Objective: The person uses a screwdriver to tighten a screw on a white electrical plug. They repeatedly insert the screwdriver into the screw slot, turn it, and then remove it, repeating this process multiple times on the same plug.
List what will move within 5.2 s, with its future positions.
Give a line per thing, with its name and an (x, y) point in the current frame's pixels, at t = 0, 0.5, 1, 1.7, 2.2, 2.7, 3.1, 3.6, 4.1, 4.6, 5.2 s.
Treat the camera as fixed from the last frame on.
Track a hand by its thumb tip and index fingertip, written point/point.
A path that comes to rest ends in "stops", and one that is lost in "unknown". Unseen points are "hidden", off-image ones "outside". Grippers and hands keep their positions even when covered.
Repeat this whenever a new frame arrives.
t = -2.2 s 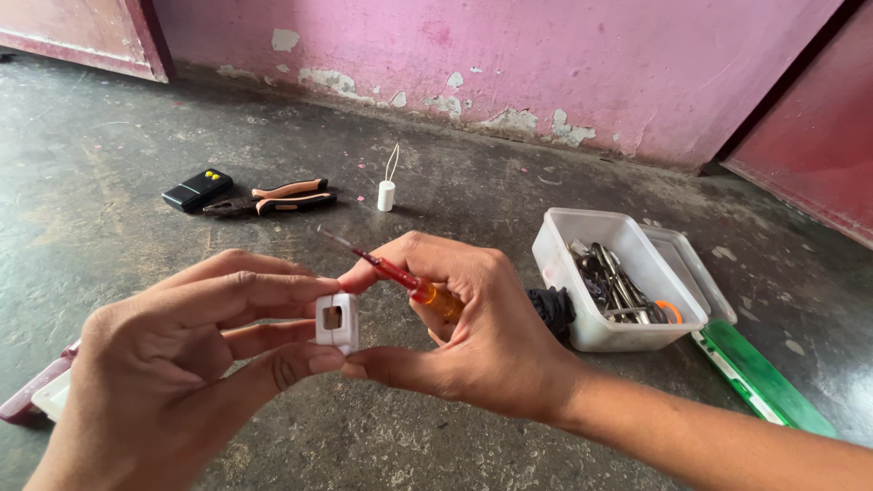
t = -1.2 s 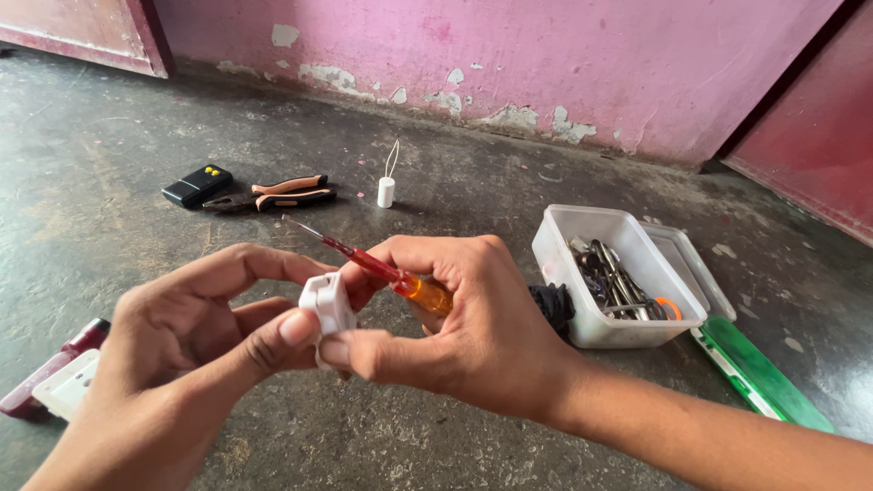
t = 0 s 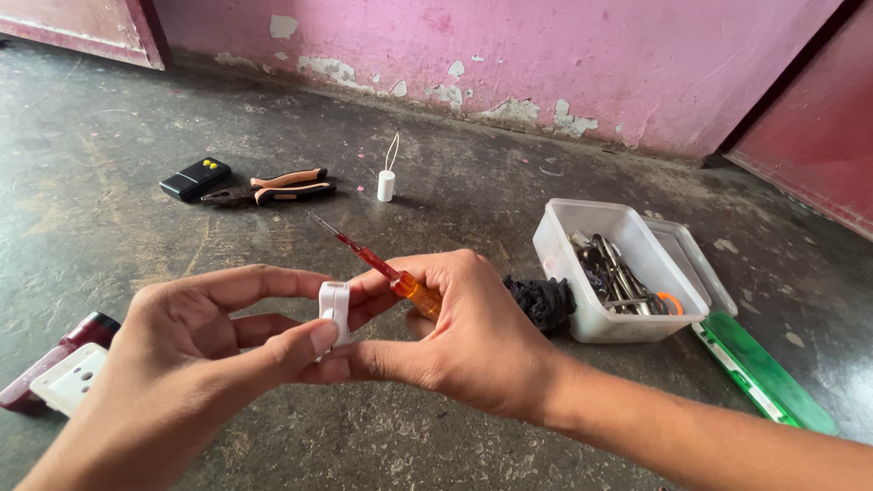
white two-pin plug: (334, 314) (339, 328) (338, 328) (348, 380) (359, 426) (353, 394) (349, 383) (350, 391) (344, 381) (356, 362) (344, 371)
red and amber screwdriver: (391, 276) (390, 280) (390, 276) (373, 348) (373, 413) (365, 407) (446, 354) (477, 442) stops
left hand: (319, 328)/(326, 290) (340, 385)/(344, 311) (340, 375)/(344, 311) (349, 395)/(350, 361) (329, 415)/(322, 359) (323, 415)/(322, 373) (338, 425)/(311, 377) (346, 411)/(357, 369) (336, 388)/(344, 348) (344, 396)/(344, 352) (335, 374)/(349, 362)
right hand: (332, 370)/(323, 320) (344, 380)/(343, 331) (344, 386)/(350, 330) (348, 412)/(362, 375) (362, 434)/(365, 396) (367, 403)/(372, 388) (423, 353)/(440, 362) (367, 384)/(357, 353) (352, 369)/(348, 362) (352, 385)/(347, 338) (348, 387)/(344, 348)

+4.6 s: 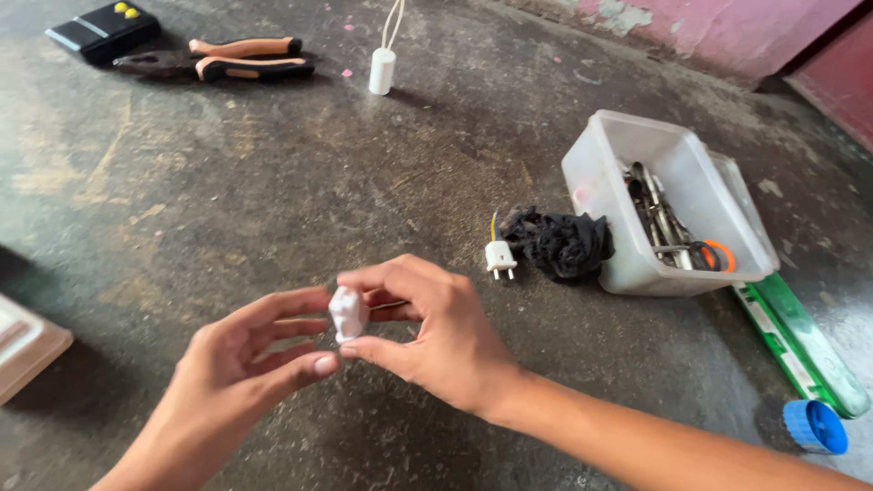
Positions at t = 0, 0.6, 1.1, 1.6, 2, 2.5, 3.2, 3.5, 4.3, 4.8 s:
white two-pin plug: (348, 314) (332, 327) (346, 303) (361, 317) (351, 317) (343, 324) (333, 347) (327, 349) (320, 328) (317, 327)
left hand: (333, 360)/(331, 299) (321, 333)/(338, 313) (302, 334)/(286, 253) (363, 368)/(337, 307) (345, 353)/(333, 304) (345, 383)/(339, 344) (324, 406)/(321, 347) (320, 386)/(335, 327) (297, 373)/(312, 319) (285, 347)/(334, 305)
right hand: (344, 350)/(338, 287) (341, 362)/(334, 304) (346, 332)/(344, 294) (346, 323)/(341, 306) (358, 359)/(342, 288) (346, 346)/(325, 296) (357, 432)/(303, 318) (358, 439)/(304, 315) (332, 440)/(313, 322) (379, 400)/(365, 309)

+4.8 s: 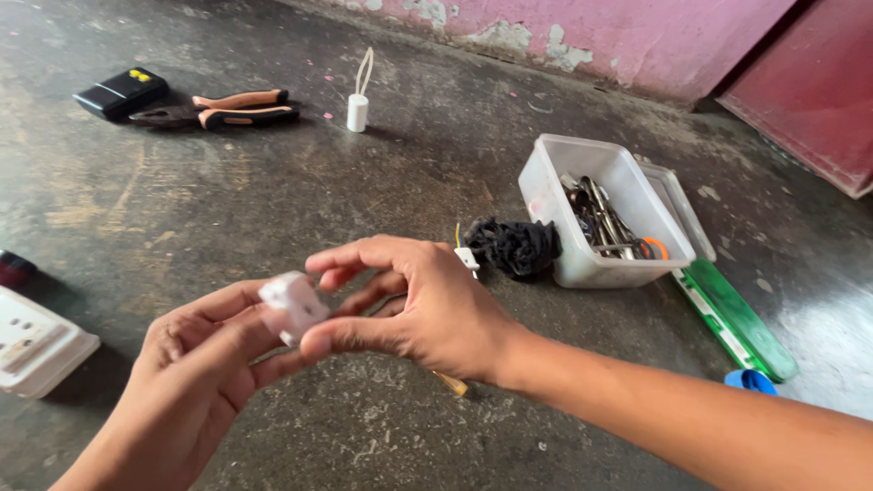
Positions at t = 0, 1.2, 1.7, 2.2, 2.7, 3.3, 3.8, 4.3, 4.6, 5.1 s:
white two-pin plug: (295, 307) (248, 263) (227, 266) (244, 276) (244, 283) (249, 281) (245, 271) (214, 265) (175, 248) (177, 238)
red and amber screwdriver: (449, 382) (416, 298) (377, 318) (365, 310) (364, 305) (368, 304) (354, 298) (320, 278) (286, 275) (285, 263)
left hand: (267, 311)/(307, 287) (204, 272)/(257, 234) (174, 282)/(244, 222) (189, 290)/(262, 236) (203, 295)/(267, 246) (205, 289)/(270, 249) (216, 280)/(261, 239) (183, 275)/(235, 233) (122, 256)/(200, 224) (117, 240)/(210, 209)
right hand: (337, 341)/(330, 286) (453, 331)/(430, 282) (403, 372)/(386, 287) (385, 359)/(370, 280) (389, 351)/(377, 289) (394, 349)/(377, 286) (375, 350)/(361, 282) (358, 314)/(340, 239) (329, 310)/(291, 223) (318, 311)/(289, 231)

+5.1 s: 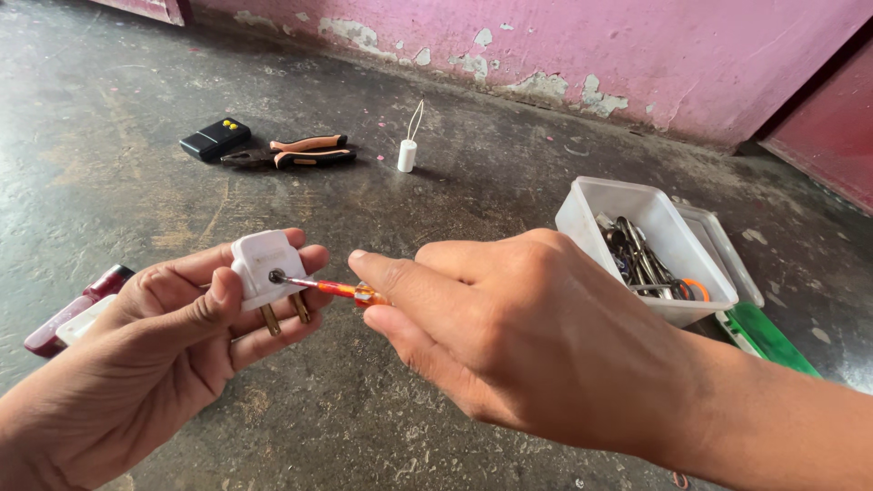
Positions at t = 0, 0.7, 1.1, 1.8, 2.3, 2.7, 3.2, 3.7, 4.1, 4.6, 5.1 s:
white two-pin plug: (269, 270) (278, 274) (273, 274) (292, 264) (288, 256) (287, 219) (272, 248) (280, 237) (295, 248) (294, 259) (292, 251)
red and amber screwdriver: (357, 293) (383, 280) (330, 286) (380, 265) (349, 275) (354, 236) (372, 243) (342, 245) (403, 270) (352, 265) (384, 269)
left hand: (231, 271)/(292, 246) (243, 281)/(300, 255) (249, 281)/(300, 252) (278, 274)/(308, 246) (262, 261)/(298, 263) (269, 233)/(304, 208) (259, 255)/(291, 239) (266, 251)/(289, 220) (295, 281)/(294, 223) (278, 265)/(298, 231) (275, 273)/(303, 222)
right hand: (389, 334)/(369, 267) (414, 309)/(336, 279) (391, 323)/(345, 285) (394, 262)/(375, 266) (390, 285)/(347, 270) (380, 256)/(353, 227) (405, 255)/(356, 234) (379, 268)/(342, 245) (402, 287)/(360, 256) (431, 287)/(354, 258) (416, 295)/(380, 265)

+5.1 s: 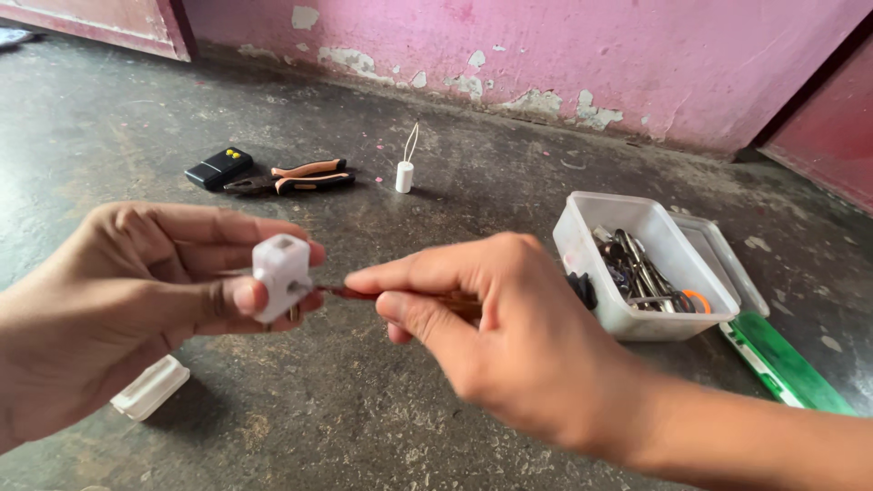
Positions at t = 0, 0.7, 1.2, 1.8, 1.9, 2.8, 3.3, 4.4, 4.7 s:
white two-pin plug: (282, 277) (296, 297) (276, 262) (272, 272) (265, 268) (351, 300) (368, 319) (320, 285) (315, 297)
red and amber screwdriver: (366, 293) (379, 313) (342, 266) (310, 279) (310, 273) (417, 279) (425, 294) (432, 295) (413, 318)
left hand: (264, 300)/(294, 249) (273, 301)/(312, 282) (249, 270)/(290, 240) (243, 266)/(292, 251) (242, 259)/(289, 249) (341, 330)/(341, 276) (354, 348)/(349, 283) (295, 296)/(335, 253) (289, 300)/(331, 259)
right hand: (396, 318)/(362, 289) (402, 331)/(374, 313) (358, 270)/(337, 261) (361, 299)/(367, 285) (372, 296)/(361, 282) (372, 345)/(353, 286) (395, 361)/(374, 284) (438, 316)/(402, 279) (452, 356)/(414, 315)

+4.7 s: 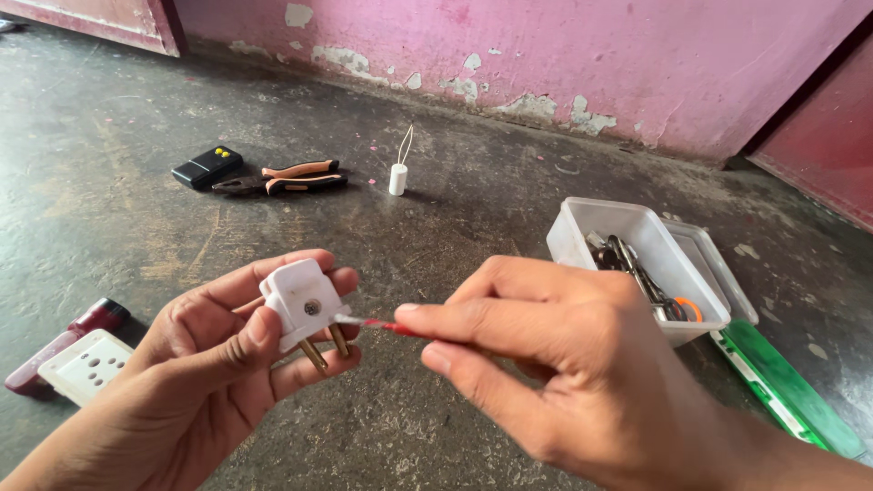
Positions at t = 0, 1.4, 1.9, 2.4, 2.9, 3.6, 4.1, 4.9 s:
white two-pin plug: (303, 304) (308, 329) (312, 323) (287, 308) (278, 324) (287, 334) (311, 341) (365, 364)
red and amber screwdriver: (402, 329) (354, 339) (357, 337) (358, 315) (312, 328) (322, 343) (416, 345) (407, 333)
left hand: (276, 308)/(320, 264) (278, 321)/(349, 284) (277, 326)/(340, 290) (280, 321)/(304, 276) (266, 323)/(309, 306) (267, 339)/(307, 320) (307, 366)/(309, 320) (348, 375)/(360, 342)
right hand: (442, 367)/(404, 325) (459, 372)/(376, 335) (458, 391)/(384, 330) (362, 308)/(348, 314) (351, 323)/(340, 320) (358, 348)/(357, 337) (385, 363)/(401, 355) (376, 354)/(362, 353)

